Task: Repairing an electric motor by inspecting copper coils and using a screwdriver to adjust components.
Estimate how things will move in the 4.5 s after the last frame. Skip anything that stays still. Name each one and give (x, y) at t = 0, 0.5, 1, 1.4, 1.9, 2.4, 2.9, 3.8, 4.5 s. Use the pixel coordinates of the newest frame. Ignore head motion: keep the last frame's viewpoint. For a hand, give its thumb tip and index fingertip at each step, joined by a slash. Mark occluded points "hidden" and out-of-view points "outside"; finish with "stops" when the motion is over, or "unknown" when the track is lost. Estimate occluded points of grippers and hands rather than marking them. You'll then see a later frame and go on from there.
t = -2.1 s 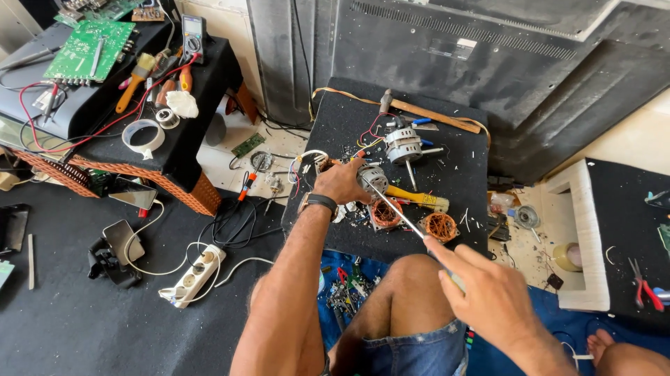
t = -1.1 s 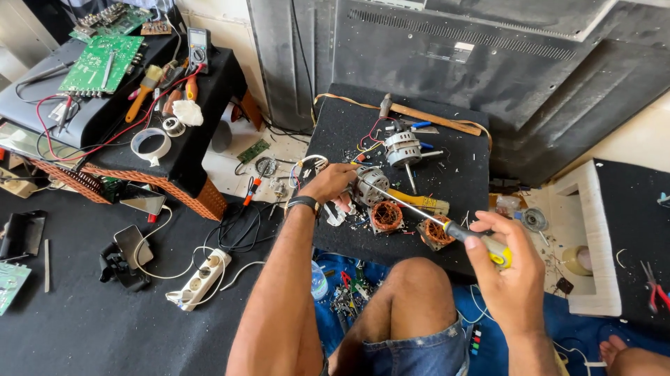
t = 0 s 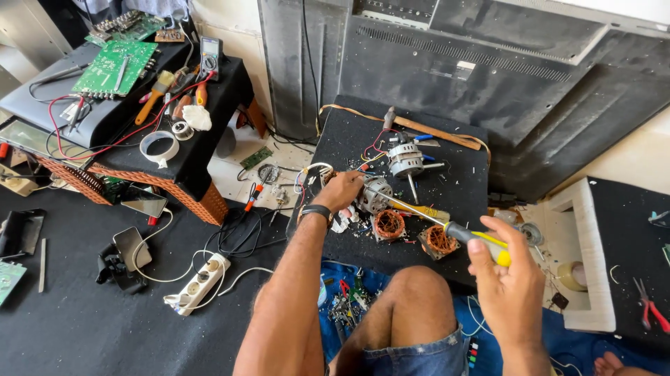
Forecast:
long screwdriver with yellow and grey handle: (447, 227) (441, 231) (433, 234) (429, 237) (436, 236) (440, 229) (430, 231) (431, 233) (425, 235)
right hand: (472, 248)/(486, 221) (465, 253)/(473, 228) (453, 261)/(457, 238) (446, 275)/(446, 246) (467, 252)/(482, 224) (459, 252)/(474, 229) (445, 260)/(458, 227) (451, 254)/(472, 219) (444, 265)/(453, 235)

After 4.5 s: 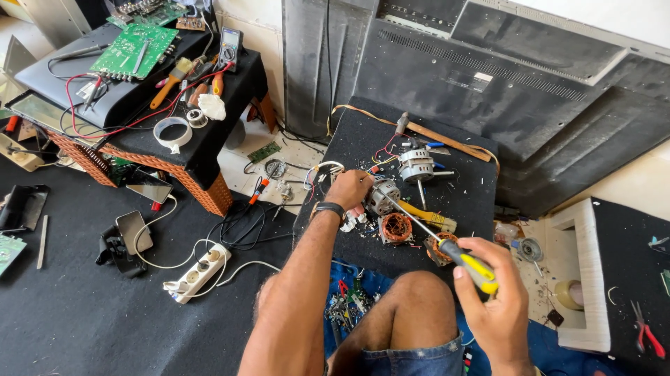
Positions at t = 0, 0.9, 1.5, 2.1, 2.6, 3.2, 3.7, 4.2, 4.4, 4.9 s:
long screwdriver with yellow and grey handle: (440, 242) (444, 244) (443, 242) (438, 247) (437, 243) (436, 245) (443, 245) (456, 249) (459, 254) (443, 260)
right hand: (457, 273)/(469, 244) (460, 277)/(480, 243) (459, 272)/(481, 242) (458, 274)/(482, 248) (452, 278)/(471, 244) (460, 269)/(472, 247) (460, 267)/(467, 251) (481, 269)/(481, 261) (489, 276)/(487, 266) (477, 290)/(472, 280)

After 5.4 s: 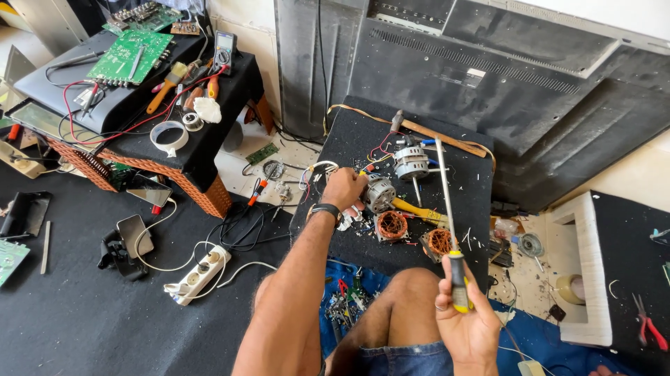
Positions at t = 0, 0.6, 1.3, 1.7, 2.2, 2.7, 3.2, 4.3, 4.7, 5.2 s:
long screwdriver with yellow and grey handle: (454, 242) (430, 206) (370, 176) (421, 186) (412, 190) (433, 190) (480, 196) (509, 211) (420, 256) (420, 261)
silver electric motor: (378, 193) (381, 193) (372, 190) (379, 195) (380, 201) (400, 206) (383, 195) (385, 178) stops
left hand: (365, 181)/(362, 190) (372, 185)/(366, 191) (374, 188)/(368, 193) (366, 183)/(359, 187) (384, 173)/(375, 181) (413, 186)/(406, 192) (391, 209)/(379, 180) (390, 188)/(380, 152) (388, 199)/(383, 172) (379, 200)/(382, 157)
right hand: (471, 286)/(456, 256) (406, 225)/(408, 220) (376, 192)/(378, 190) (402, 208)/(402, 203) (396, 197)/(395, 199) (414, 193)/(415, 193) (462, 204)/(465, 204) (486, 232)/(502, 213) (424, 305)/(432, 261) (432, 305)/(433, 269)

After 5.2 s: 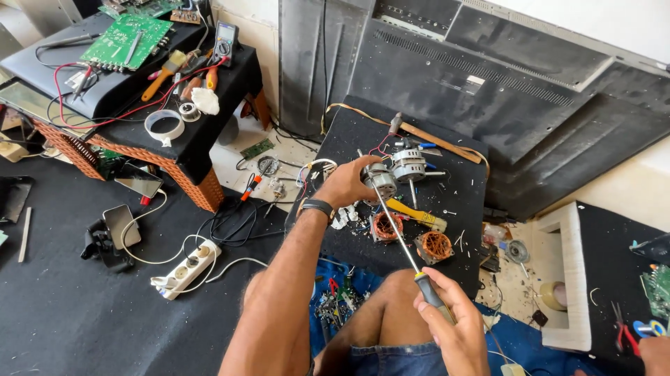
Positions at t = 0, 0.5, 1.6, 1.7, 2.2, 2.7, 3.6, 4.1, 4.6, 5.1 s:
long screwdriver with yellow and grey handle: (414, 264) (412, 261) (400, 261) (395, 263) (403, 261) (426, 253) (415, 255) stops
left hand: (375, 203)/(379, 160) (376, 202)/(385, 157) (376, 198)/(379, 154) (377, 197)/(376, 156) (374, 198)/(379, 157) (375, 199)/(380, 157) (377, 196)/(378, 153) (363, 169)/(377, 158) (351, 175)/(366, 155) (352, 173)/(366, 156)
right hand: (424, 308)/(426, 272) (418, 302)/(423, 271) (419, 286)/(401, 269) (413, 287)/(396, 269) (414, 287)/(405, 263) (439, 284)/(444, 258) (423, 285)/(429, 260) (422, 287)/(429, 259) (433, 276)/(427, 256) (426, 277)/(424, 251)

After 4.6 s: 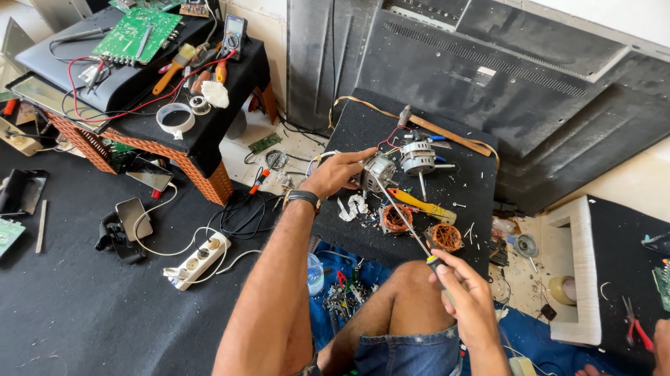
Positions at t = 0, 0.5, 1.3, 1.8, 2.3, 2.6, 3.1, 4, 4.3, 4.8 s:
long screwdriver with yellow and grey handle: (427, 252) (426, 249) (436, 254) (435, 250) (447, 246) (442, 247) (443, 241) stops
right hand: (440, 271)/(435, 250) (434, 272)/(431, 246) (456, 278)/(456, 245) (448, 275)/(449, 254) (464, 278)/(479, 254) (473, 270)/(476, 252) (464, 271)/(477, 250) (463, 271)/(475, 249) (460, 279)/(474, 252) (469, 272)/(484, 251)

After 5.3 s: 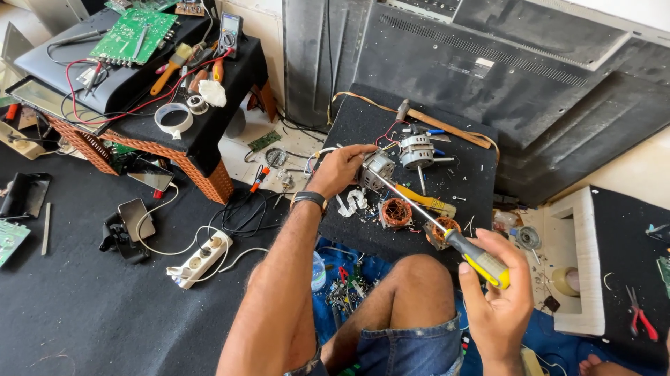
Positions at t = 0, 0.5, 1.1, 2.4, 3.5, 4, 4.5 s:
right hand: (461, 271)/(484, 236) (465, 267)/(479, 241) (481, 260)/(481, 243) (461, 270)/(486, 237) (462, 271)/(493, 234) (458, 271)/(491, 237) (465, 261)/(490, 231)

